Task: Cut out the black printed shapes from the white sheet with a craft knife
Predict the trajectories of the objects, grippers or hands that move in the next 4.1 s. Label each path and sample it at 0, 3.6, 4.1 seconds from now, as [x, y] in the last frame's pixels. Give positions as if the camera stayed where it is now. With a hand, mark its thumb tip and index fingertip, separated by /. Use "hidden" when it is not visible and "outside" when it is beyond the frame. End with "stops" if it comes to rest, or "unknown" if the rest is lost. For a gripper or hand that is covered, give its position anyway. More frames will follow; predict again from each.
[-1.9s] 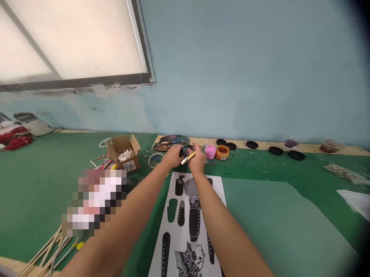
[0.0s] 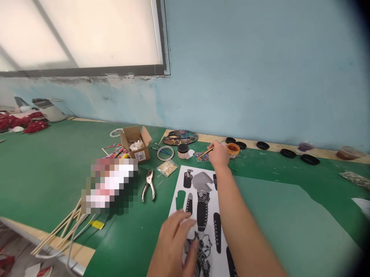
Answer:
gold and black craft knife: [209, 151] [257, 191] [227, 205]
white sheet with black printed shapes: [198, 219] outside [211, 214]
left hand: [188, 235]/[195, 220] outside [179, 184]/[186, 186]
right hand: [211, 146]/[211, 147] [244, 178]/[238, 187] [216, 209]/[215, 195]

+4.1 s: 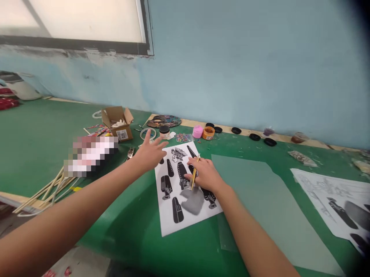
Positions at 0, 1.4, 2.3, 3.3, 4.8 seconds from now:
gold and black craft knife: [195, 173] [218, 165] [215, 164] [208, 170] [205, 172]
white sheet with black printed shapes: [185, 185] [178, 191] [182, 196] [182, 200] [184, 201]
left hand: [155, 158]/[163, 159] [185, 171]/[187, 160] [189, 178]/[192, 173] [186, 170]/[188, 167] [187, 172]/[189, 166]
right hand: [186, 176]/[186, 166] [206, 152]/[201, 148] [197, 155]/[201, 158] [193, 161]/[194, 163] [192, 163]/[193, 166]

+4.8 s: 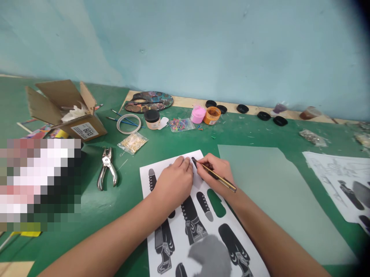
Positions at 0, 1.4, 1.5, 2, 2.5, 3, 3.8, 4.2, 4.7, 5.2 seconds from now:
gold and black craft knife: [217, 176] [212, 178] [213, 181] [209, 182] [211, 185] [213, 185] [213, 184] [215, 186] stops
white sheet with black printed shapes: [193, 215] [189, 200] [189, 204] [188, 200] [188, 202] [189, 205] [189, 203] [189, 210] stops
left hand: [192, 174]/[192, 164] [189, 175]/[191, 167] [190, 175]/[191, 166] [189, 173]/[189, 167] [190, 178]/[192, 165] [191, 177]/[192, 165] [192, 175]/[191, 164] [204, 198]/[193, 165] stops
right hand: [199, 165]/[200, 168] [200, 167]/[199, 173] [200, 168]/[199, 173] [198, 170]/[199, 175] [198, 170]/[198, 176] [199, 168]/[200, 174] stops

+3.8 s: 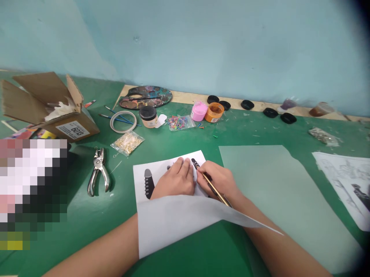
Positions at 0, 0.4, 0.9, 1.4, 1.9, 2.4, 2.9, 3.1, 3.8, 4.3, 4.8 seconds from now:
gold and black craft knife: [214, 190] [217, 193] [219, 192] [220, 194] [219, 192] [220, 194] [221, 195] [222, 196] stops
white sheet with black printed shapes: [188, 209] [187, 217] [188, 218] [189, 219] [189, 219] [189, 217] [190, 221] [190, 222] [189, 223] [189, 219] [190, 223]
left hand: [192, 179]/[191, 165] [204, 204]/[192, 167] [205, 203]/[192, 167] [205, 204]/[193, 168] [204, 202]/[192, 167] [195, 189]/[191, 168] [205, 203]/[192, 168] stops

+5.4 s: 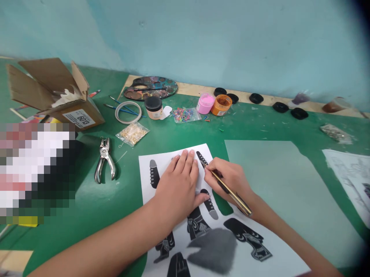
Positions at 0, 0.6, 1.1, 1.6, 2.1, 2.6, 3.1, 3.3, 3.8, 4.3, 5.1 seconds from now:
gold and black craft knife: [228, 191] [228, 193] [230, 193] [230, 194] [230, 195] [232, 197] [233, 196] [233, 196] [234, 198] stops
right hand: [208, 170]/[210, 176] [210, 171]/[212, 177] [211, 172]/[213, 178] [211, 172]/[213, 178] [212, 173]/[213, 180] [212, 174]/[213, 180] [213, 173]/[215, 180] [213, 174]/[216, 181] [214, 175]/[215, 181] [213, 174]/[217, 181] [215, 177]/[218, 182]

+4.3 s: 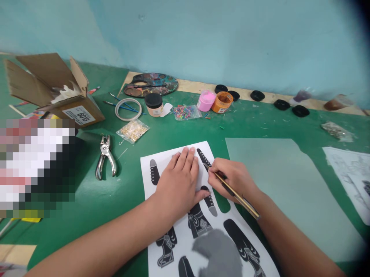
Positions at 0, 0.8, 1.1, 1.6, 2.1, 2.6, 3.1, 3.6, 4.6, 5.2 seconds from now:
gold and black craft knife: [235, 193] [236, 196] [237, 196] [237, 196] [239, 196] [240, 198] [240, 198] [239, 200] stops
right hand: [213, 171]/[217, 178] [215, 174]/[218, 179] [215, 175]/[219, 180] [215, 175]/[220, 180] [217, 176]/[222, 181] [217, 177]/[220, 181] [219, 179]/[220, 181] [217, 178]/[220, 184] [217, 180]/[223, 184] [218, 181]/[223, 185]

